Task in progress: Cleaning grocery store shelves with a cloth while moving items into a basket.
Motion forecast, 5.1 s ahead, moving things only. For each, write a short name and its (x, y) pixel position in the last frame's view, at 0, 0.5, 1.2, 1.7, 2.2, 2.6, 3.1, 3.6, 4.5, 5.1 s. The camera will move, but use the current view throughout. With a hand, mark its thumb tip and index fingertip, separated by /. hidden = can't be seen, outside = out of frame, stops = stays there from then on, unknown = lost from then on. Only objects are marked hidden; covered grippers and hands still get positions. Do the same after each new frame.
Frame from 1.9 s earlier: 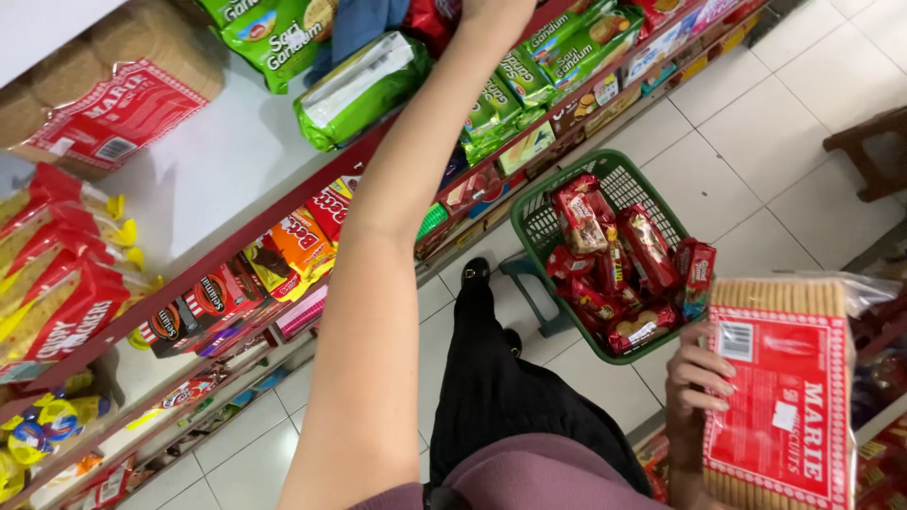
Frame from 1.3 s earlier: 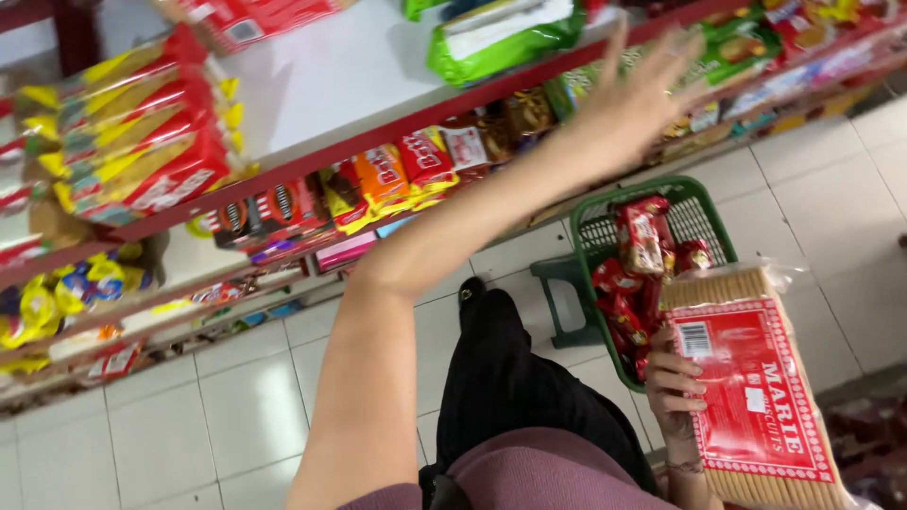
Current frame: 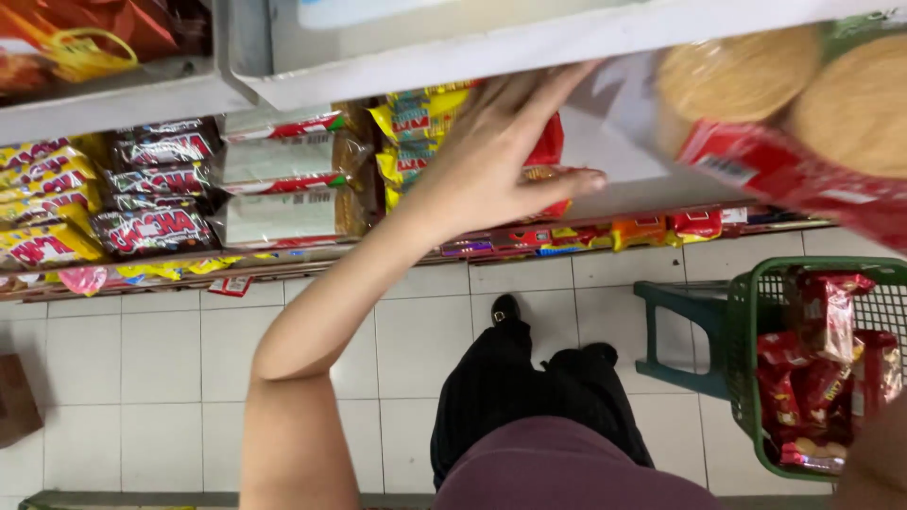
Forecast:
Marie biscuit pack with red label: (744, 169) (765, 87) (737, 93) (825, 46) (825, 46) (825, 46) hidden hidden hidden hidden
small red Good Time cookie pack: (829, 315) (829, 315) (829, 315) (829, 315) (829, 315) (829, 315) (825, 298) (852, 309) stops
long red and gold Good Time cookie pack: outside outside outside outside outside outside outside (889, 384) (870, 413) (865, 414)
left hand: (601, 192)/(597, 53) (644, 137)/(612, 53) (644, 91)/(622, 72) (747, 129)/(752, 74) (762, 333)/(761, 318) (766, 319)/(744, 292) (784, 307)/(781, 278) (773, 290)/(827, 288) (799, 304)/(803, 300) (793, 288)/(830, 314)

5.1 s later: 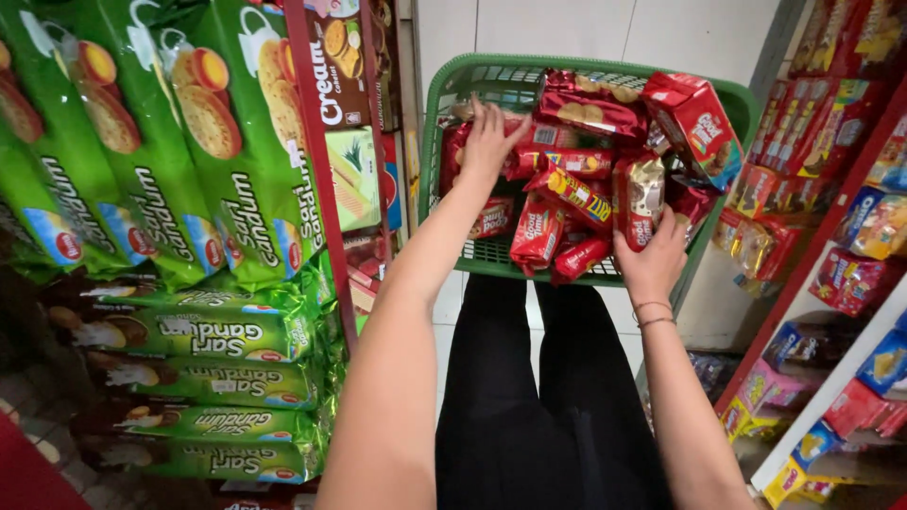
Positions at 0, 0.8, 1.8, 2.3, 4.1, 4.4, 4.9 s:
Marie biscuit pack with red label: (527, 135) (501, 126) (482, 135) (490, 211) (506, 492) (514, 499) (520, 486)
left hand: (492, 150)/(526, 109) (495, 149)/(533, 119) (490, 187)/(518, 122) (485, 277)/(429, 232) outside outside unknown
right hand: (617, 233)/(666, 205) (613, 235)/(659, 212) (627, 226)/(671, 197) (621, 223)/(668, 185) outside/(461, 456) outside/(465, 458) outside/(480, 446)

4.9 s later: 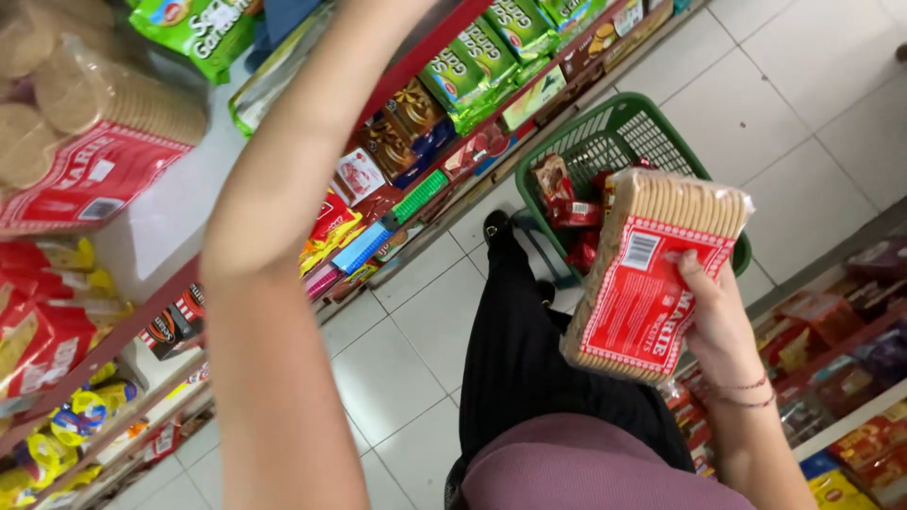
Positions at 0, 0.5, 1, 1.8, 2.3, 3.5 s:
Marie biscuit pack with red label: (655, 276) (642, 270) (433, 334) (244, 320) (253, 299) hidden
green plastic shopping basket: (616, 177) (616, 177) (616, 177) (616, 177) (616, 177) (636, 235)
right hand: (688, 252)/(677, 230) (667, 247)/(662, 222) (492, 333)/(474, 248) (308, 313)/(278, 247) (320, 292)/(287, 213) (655, 343)/(669, 340)

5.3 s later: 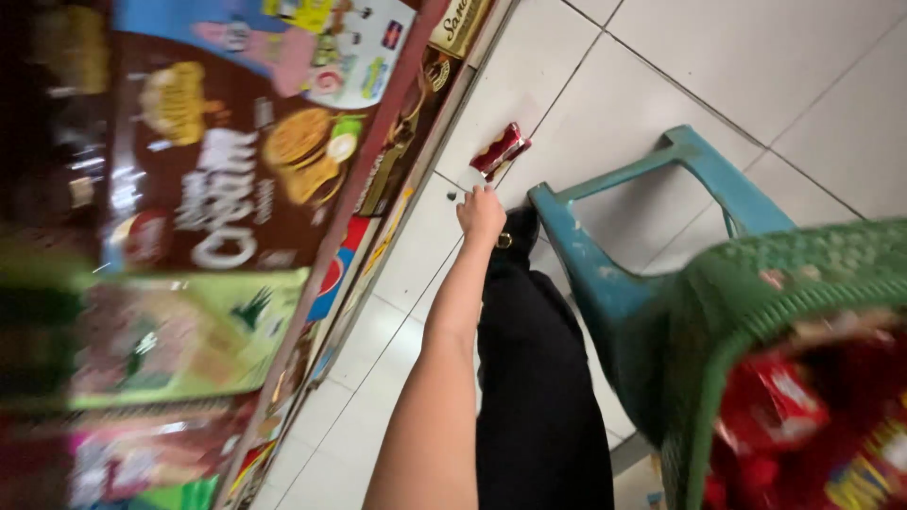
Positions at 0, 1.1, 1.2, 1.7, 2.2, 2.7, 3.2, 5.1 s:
green plastic shopping basket: hidden (818, 358) (823, 325) (793, 322) (826, 361) (824, 250) (855, 376) (850, 428)
dark red biscuit pack: (499, 150) (541, 232) (595, 239) (715, 270) (821, 299) stops
left hand: (493, 203)/(488, 195) (533, 287)/(550, 239) (606, 340)/(602, 273) (776, 343)/(791, 299) (607, 244)/(588, 208) (594, 471)/(596, 439) outside outside

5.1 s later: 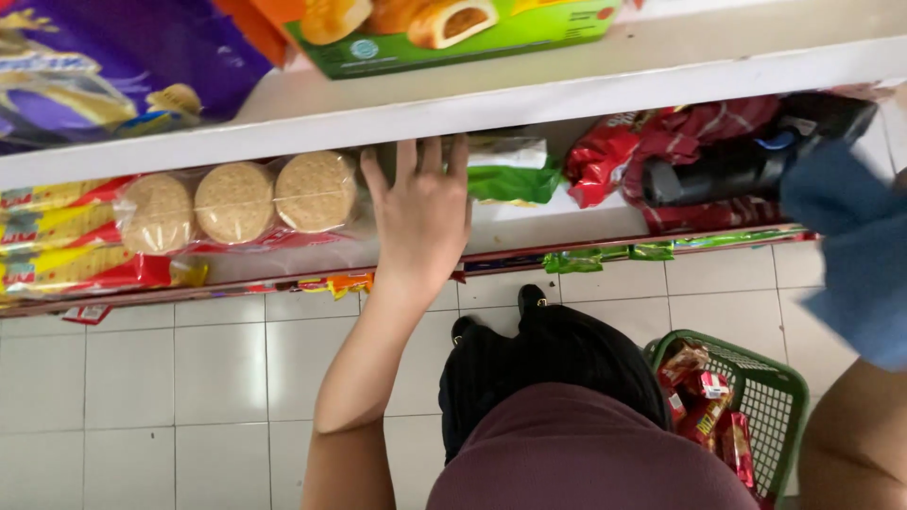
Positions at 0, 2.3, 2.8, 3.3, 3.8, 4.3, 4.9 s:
black barcode scanner: (751, 159) (879, 109) hidden hidden hidden hidden hidden
blue cloth: (857, 248) (894, 191) (834, 232) (771, 276) (569, 294) (606, 284) (419, 263)
green Sari Gandum biscuit pack: (496, 170) (406, 172) (406, 172) (428, 224) (449, 251) (467, 225) (709, 200)
dark red checked cloth: (701, 156) (850, 92) hidden hidden hidden hidden hidden
red Good Time cookie bag: (602, 159) (716, 77) (758, 127) stops
left hand: (454, 192)/(456, 132) (689, 18)/outside (514, 206)/(538, 119) (431, 236)/(423, 163) (478, 268)/(474, 222) (521, 325)/(539, 308) (429, 336)/(428, 265)
right hand: (859, 225)/(860, 216) (881, 135)/(889, 67) unknown

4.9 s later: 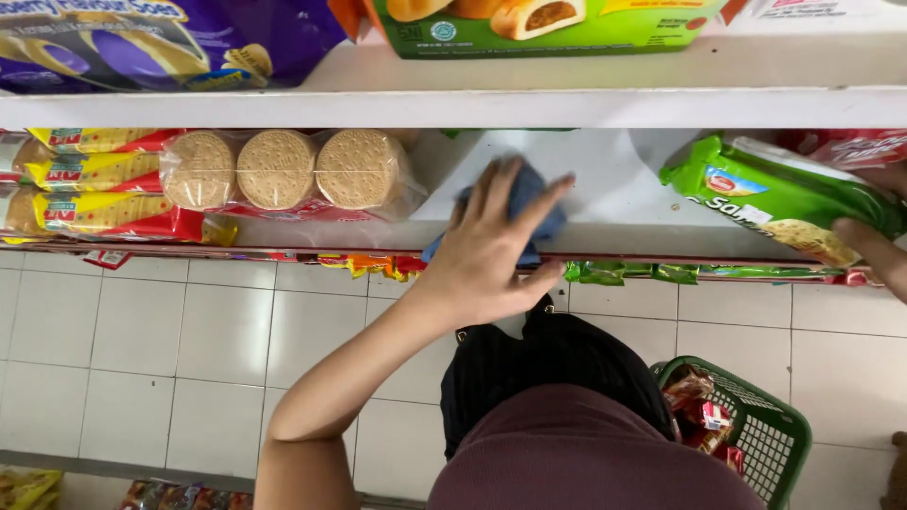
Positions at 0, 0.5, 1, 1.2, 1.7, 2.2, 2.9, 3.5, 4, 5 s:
blue cloth: (517, 210) (520, 200) (605, 186) (647, 223) (537, 178) (521, 184) (603, 158) (581, 224) (543, 210) (643, 176)
green Sari Gandum biscuit pack: (779, 198) (797, 194) (786, 177) (806, 179) (726, 204) stops
green Sari Gandum biscuit pack: (463, 128) (463, 128) (463, 128) (463, 128) (463, 128) (463, 128) (463, 128) (463, 128) (553, 128) (569, 125)
left hand: (548, 263)/(563, 190) (529, 202)/(545, 166) (623, 220)/(620, 224) (689, 234)/(679, 234) (516, 201)/(552, 151) (373, 192)/(344, 157) (384, 171)/(357, 140) (512, 287)/(499, 247) (533, 244)/(537, 199) (543, 242)/(537, 216)
right hand: (831, 227)/(843, 200) (848, 237)/(837, 234) (818, 222)/(824, 168) (832, 225)/(832, 190) (572, 256)/(551, 218) (525, 224)/(503, 198) (603, 184)/(592, 158) (607, 265)/(582, 230) (609, 145)/(602, 103) (634, 138)/(650, 120)

